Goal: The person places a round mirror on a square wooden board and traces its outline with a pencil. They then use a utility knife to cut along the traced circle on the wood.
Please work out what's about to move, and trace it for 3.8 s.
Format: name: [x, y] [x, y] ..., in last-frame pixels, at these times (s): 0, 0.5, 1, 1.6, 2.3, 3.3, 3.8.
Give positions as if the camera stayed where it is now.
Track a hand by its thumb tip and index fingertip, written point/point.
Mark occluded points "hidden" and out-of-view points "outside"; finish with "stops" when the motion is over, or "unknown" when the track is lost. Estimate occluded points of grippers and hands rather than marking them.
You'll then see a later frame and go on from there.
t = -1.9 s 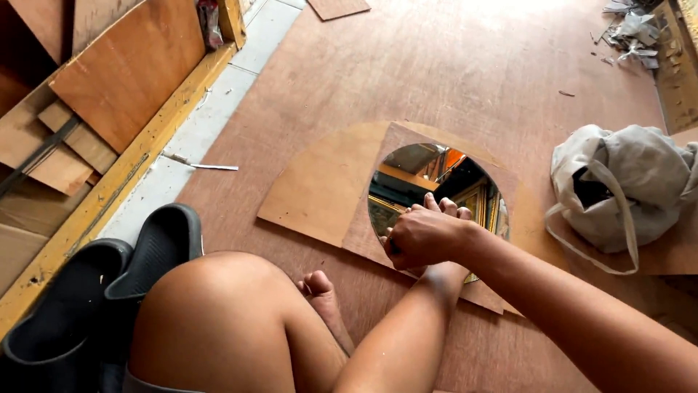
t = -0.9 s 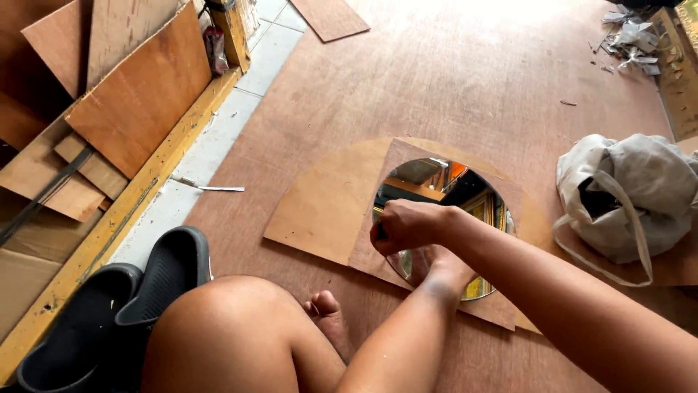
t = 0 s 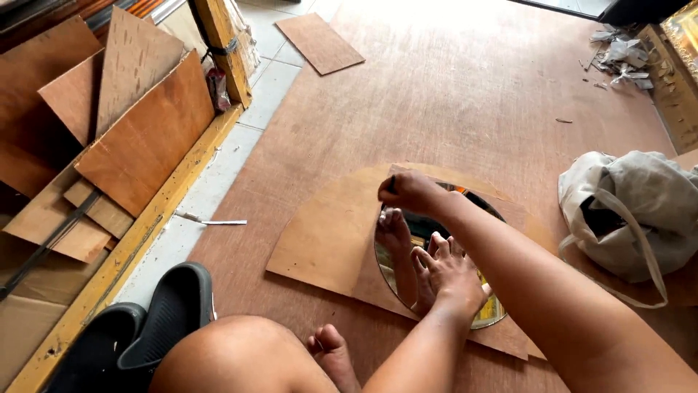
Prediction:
black pencil: [390, 187] [386, 228] [379, 218] [462, 169] [546, 251] [484, 329] [505, 330]
left hand: [480, 283]/[468, 251] [486, 286]/[460, 257] [487, 282]/[459, 255] [494, 289]/[471, 248] stops
right hand: [379, 200]/[391, 206] [377, 237]/[385, 236] [371, 235]/[383, 242] [455, 165]/[450, 178] [537, 245]/[528, 249] [470, 325]/[472, 328] [491, 328]/[493, 331]

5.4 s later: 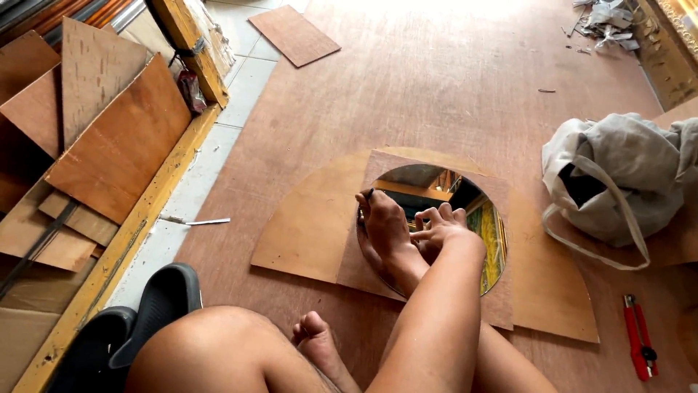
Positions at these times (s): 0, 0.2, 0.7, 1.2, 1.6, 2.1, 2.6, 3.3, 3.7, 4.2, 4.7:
round mirror: [432, 233] [432, 233] [432, 233] [432, 233] [432, 233] [434, 232] [432, 234] [439, 233] [439, 231] [444, 235] [461, 202]
black pencil: [366, 196] [367, 237] [517, 289] [546, 304] hidden hidden hidden [524, 298] stops
left hand: [462, 252]/[455, 220] [462, 252]/[454, 221] [463, 210]/[438, 205] [405, 229]/[383, 209] [427, 242]/[392, 216] [403, 232]/[367, 211] [418, 237]/[381, 220] [436, 257]/[396, 229] [435, 254]/[396, 227] [438, 239]/[402, 221] [352, 226]/[335, 206]
right hand: [360, 197]/[363, 205] [368, 239]/[375, 243] [498, 289]/[511, 305] [531, 276]/[540, 271] [525, 252]/[527, 247] [524, 252]/[523, 246] [523, 246]/[518, 239] [527, 238]/[531, 234] [523, 238]/[534, 232] [514, 241]/[515, 231] [516, 241]/[519, 240]

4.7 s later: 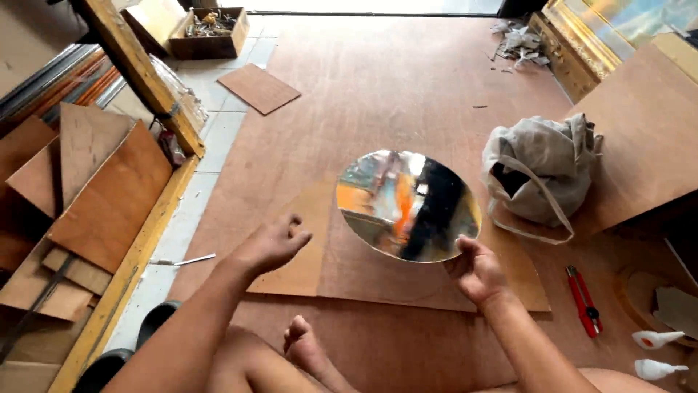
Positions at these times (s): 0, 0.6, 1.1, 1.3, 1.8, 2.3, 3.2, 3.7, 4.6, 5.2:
round mirror: [408, 206] [303, 182] [276, 152] [264, 152] [252, 157] [255, 165] stops
red utility knife: [583, 301] [583, 301] [583, 301] [583, 301] [583, 301] [583, 301] [583, 301] [573, 295] [427, 256] [425, 234]
left hand: [312, 236]/[299, 223] [226, 188]/[226, 203] [261, 199]/[248, 197] [263, 200]/[251, 198] [265, 200]/[254, 200] [274, 200]/[278, 206] [466, 319]/[457, 321] [592, 350]/[566, 357] [423, 253]/[430, 245] [419, 244]/[424, 229]
right hand: [458, 232]/[460, 230] [328, 210]/[325, 205] [297, 171]/[297, 171] [285, 171]/[289, 169] [274, 185]/[277, 191] [307, 196]/[321, 215] [613, 270]/[616, 290] [565, 310]/[589, 293] [421, 266]/[418, 249] [420, 248]/[426, 236]

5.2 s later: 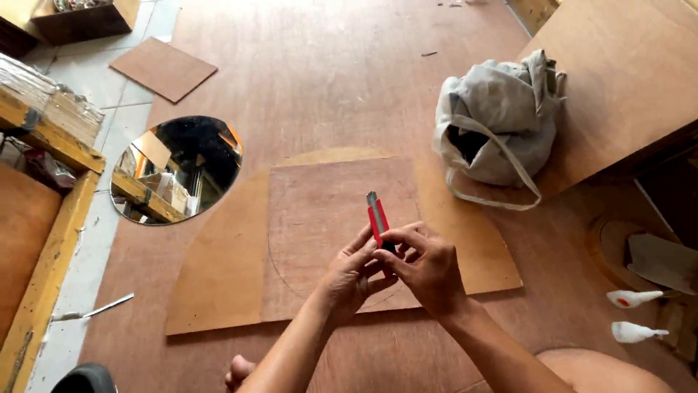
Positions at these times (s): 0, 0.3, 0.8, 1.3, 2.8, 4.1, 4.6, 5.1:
red utility knife: [381, 231] [378, 238] [382, 243] [381, 246] [385, 250] [392, 256] [393, 251] [388, 249]
left hand: [376, 243]/[381, 222] [376, 246]/[380, 225] [377, 249]/[383, 228] [378, 251]/[382, 229] [385, 255]/[390, 233] [390, 267]/[392, 240] [391, 263]/[391, 235] [388, 259]/[386, 232]
right hand: [375, 253]/[379, 236] [375, 255]/[375, 240] [380, 260]/[385, 233] [381, 264]/[380, 236] [386, 258]/[384, 236] [387, 244]/[401, 256] [392, 247]/[408, 260] [392, 254]/[411, 254]

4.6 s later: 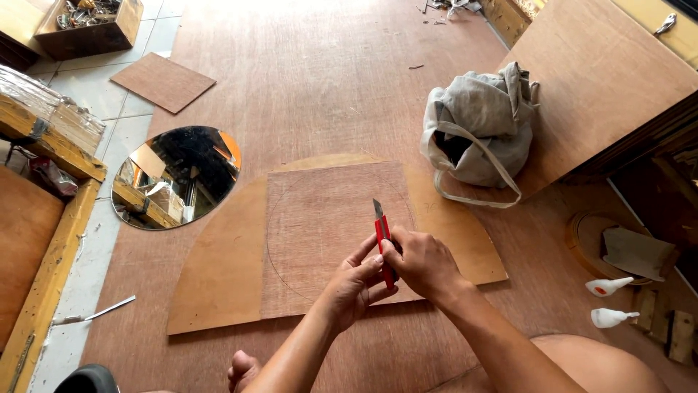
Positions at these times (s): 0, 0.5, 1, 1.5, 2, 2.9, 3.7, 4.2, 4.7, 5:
black pencil: hidden hidden hidden [442, 267] [532, 264] stops
red utility knife: [385, 247] [381, 245] [388, 249] [380, 243] [387, 247] [411, 251] [405, 248] [400, 241] [375, 204] [373, 202]
square wooden board: [340, 235] [340, 235] [340, 235] [340, 235] [340, 235] [324, 231] [298, 238] [297, 242] [296, 234] [295, 235]
left hand: [384, 258]/[384, 233] [381, 254]/[378, 231] [383, 257]/[385, 232] [378, 255]/[375, 231] [387, 263]/[388, 242] [345, 251]/[329, 243] [367, 290]/[348, 237] [367, 300]/[348, 241] [363, 277]/[352, 239] [362, 277]/[351, 240]
right hand: [384, 243]/[400, 255] [384, 249]/[402, 250] [386, 239]/[399, 254] [445, 263]/[444, 251] [410, 227]/[418, 237] [402, 246]/[400, 246] [395, 241]/[394, 236] [391, 239]/[389, 240] [372, 207]/[378, 210] [372, 206]/[380, 206]

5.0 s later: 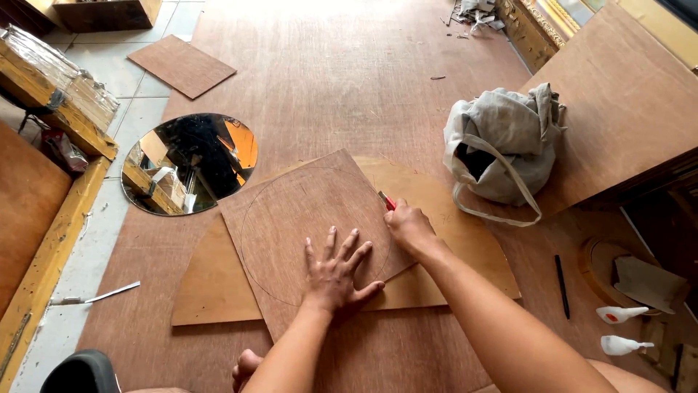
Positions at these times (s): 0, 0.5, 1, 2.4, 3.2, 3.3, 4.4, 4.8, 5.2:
red utility knife: [393, 210] [392, 209] [394, 209] [401, 227] [399, 224] [398, 225] [400, 233] [400, 232] [394, 219]
right hand: [392, 214]/[398, 214] [392, 214]/[398, 214] [396, 217]/[402, 217] [405, 236]/[410, 235] [392, 237]/[403, 237] [396, 240]/[405, 237] [403, 243]/[409, 242] [402, 240]/[409, 240] [398, 229]/[405, 227]

